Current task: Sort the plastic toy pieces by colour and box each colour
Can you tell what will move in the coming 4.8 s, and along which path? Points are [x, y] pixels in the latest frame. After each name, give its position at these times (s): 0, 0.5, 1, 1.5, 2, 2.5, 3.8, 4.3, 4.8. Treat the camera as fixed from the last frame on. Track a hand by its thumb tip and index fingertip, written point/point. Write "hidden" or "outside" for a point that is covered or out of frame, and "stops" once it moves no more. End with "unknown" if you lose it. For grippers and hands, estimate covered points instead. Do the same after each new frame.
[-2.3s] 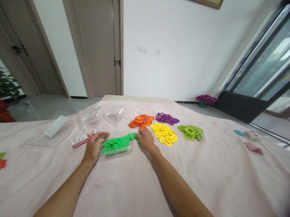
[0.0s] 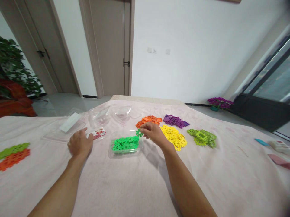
clear lid with red and white label: [94, 135] [96, 136] [98, 132] [116, 127] [130, 134] [128, 142] [127, 141] [127, 141] [124, 141]
left hand: [92, 133]/[88, 129] [99, 135]/[83, 129] [87, 131]/[87, 129] [107, 131]/[105, 123] [111, 126]/[109, 122] [114, 133]/[115, 132] [117, 146]/[116, 143] [117, 146]/[117, 141] [112, 144]/[113, 140]
right hand: [142, 129]/[142, 130] [143, 133]/[141, 134] [142, 133]/[141, 133] [126, 135]/[127, 127] [141, 131]/[137, 126] [138, 132]/[136, 130] [136, 129]/[140, 135] [136, 129]/[137, 133] [140, 127]/[137, 132]

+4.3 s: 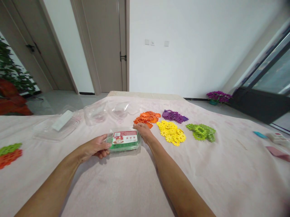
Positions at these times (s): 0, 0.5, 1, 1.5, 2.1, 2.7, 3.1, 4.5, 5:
clear plastic box of green pieces: [124, 145] [121, 145] [117, 145] [104, 145] [110, 147] [121, 145] [152, 115] hidden [195, 116]
clear lid with red and white label: [124, 138] [121, 138] [118, 139] [103, 139] [110, 140] [121, 139] [154, 110] hidden [196, 112]
left hand: [113, 143]/[114, 138] [108, 142]/[110, 137] [126, 155]/[128, 131] [115, 149]/[123, 132] [103, 132]/[99, 125] [102, 128]/[107, 125] [118, 134]/[118, 131] [119, 136]/[119, 134] [116, 134]/[119, 133]
right hand: [133, 125]/[135, 130] [138, 123]/[134, 128] [137, 126]/[135, 128] [136, 128]/[134, 130] [126, 131]/[126, 139] [130, 136]/[131, 139] [160, 113]/[156, 115] unknown

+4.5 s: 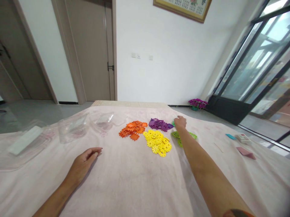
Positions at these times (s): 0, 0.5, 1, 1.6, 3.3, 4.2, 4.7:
clear lid with red and white label: [103, 122] [103, 122] [100, 122] [108, 139] [82, 134] [91, 144] [89, 144]
plain clear plastic lid: hidden hidden [99, 125] [105, 144] [106, 164] stops

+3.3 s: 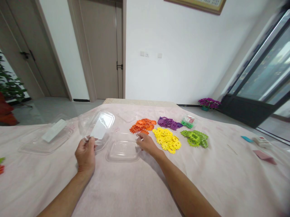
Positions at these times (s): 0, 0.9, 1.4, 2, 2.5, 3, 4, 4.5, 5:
clear lid with red and white label: [101, 128] [107, 138] stops
plain clear plastic lid: [124, 149] [124, 149] [124, 149] [115, 150] [98, 139] [98, 141] [104, 143] [96, 158] [102, 179]
clear plastic box: [126, 117] [126, 117] [126, 117] [126, 117] [121, 116] [127, 121] [134, 153] [138, 150] [138, 150]
left hand: [95, 138]/[93, 137] [98, 149]/[104, 141] [114, 146]/[113, 136] [101, 141]/[100, 133] [103, 141]/[100, 130] [111, 146]/[117, 139] [118, 133]/[119, 133] [102, 152]/[105, 146] unknown

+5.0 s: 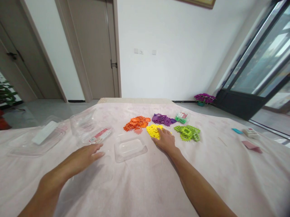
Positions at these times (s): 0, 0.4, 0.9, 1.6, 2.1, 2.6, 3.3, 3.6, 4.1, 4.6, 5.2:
handful of yellow toy pieces: [161, 138] [161, 139] [161, 138] [136, 142] [134, 144] stops
right hand: [153, 138]/[158, 129] [157, 135]/[158, 130] [161, 132]/[159, 130] [134, 137]/[133, 136] [156, 129]/[157, 125] [155, 135]/[159, 128] [164, 131]/[162, 131] [158, 124]/[156, 124] [156, 130]/[156, 124] [164, 152]/[162, 137] [162, 150]/[161, 138]

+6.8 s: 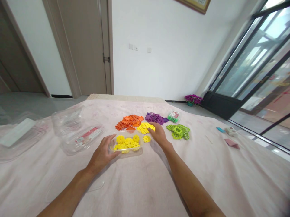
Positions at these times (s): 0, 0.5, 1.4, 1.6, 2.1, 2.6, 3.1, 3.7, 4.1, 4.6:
handful of yellow toy pieces: [147, 128] [144, 127] [146, 125] [143, 121] hidden hidden hidden hidden hidden hidden
handful of yellow toy pieces: hidden hidden hidden hidden [146, 128] [146, 128] [145, 128] [147, 125] [151, 124] [141, 128]
left hand: [119, 150]/[117, 135] [118, 150]/[117, 135] [118, 150]/[116, 135] [118, 150]/[116, 135] [119, 150]/[117, 135] [117, 148]/[114, 150] [118, 149]/[117, 146] stops
right hand: [149, 129]/[148, 124] [144, 134]/[144, 129] [152, 125]/[148, 122] [147, 122]/[143, 120] [150, 127]/[149, 122] [149, 131]/[153, 126] [148, 133]/[150, 128] [154, 130]/[153, 130] [154, 126]/[153, 128] [138, 129]/[136, 125]

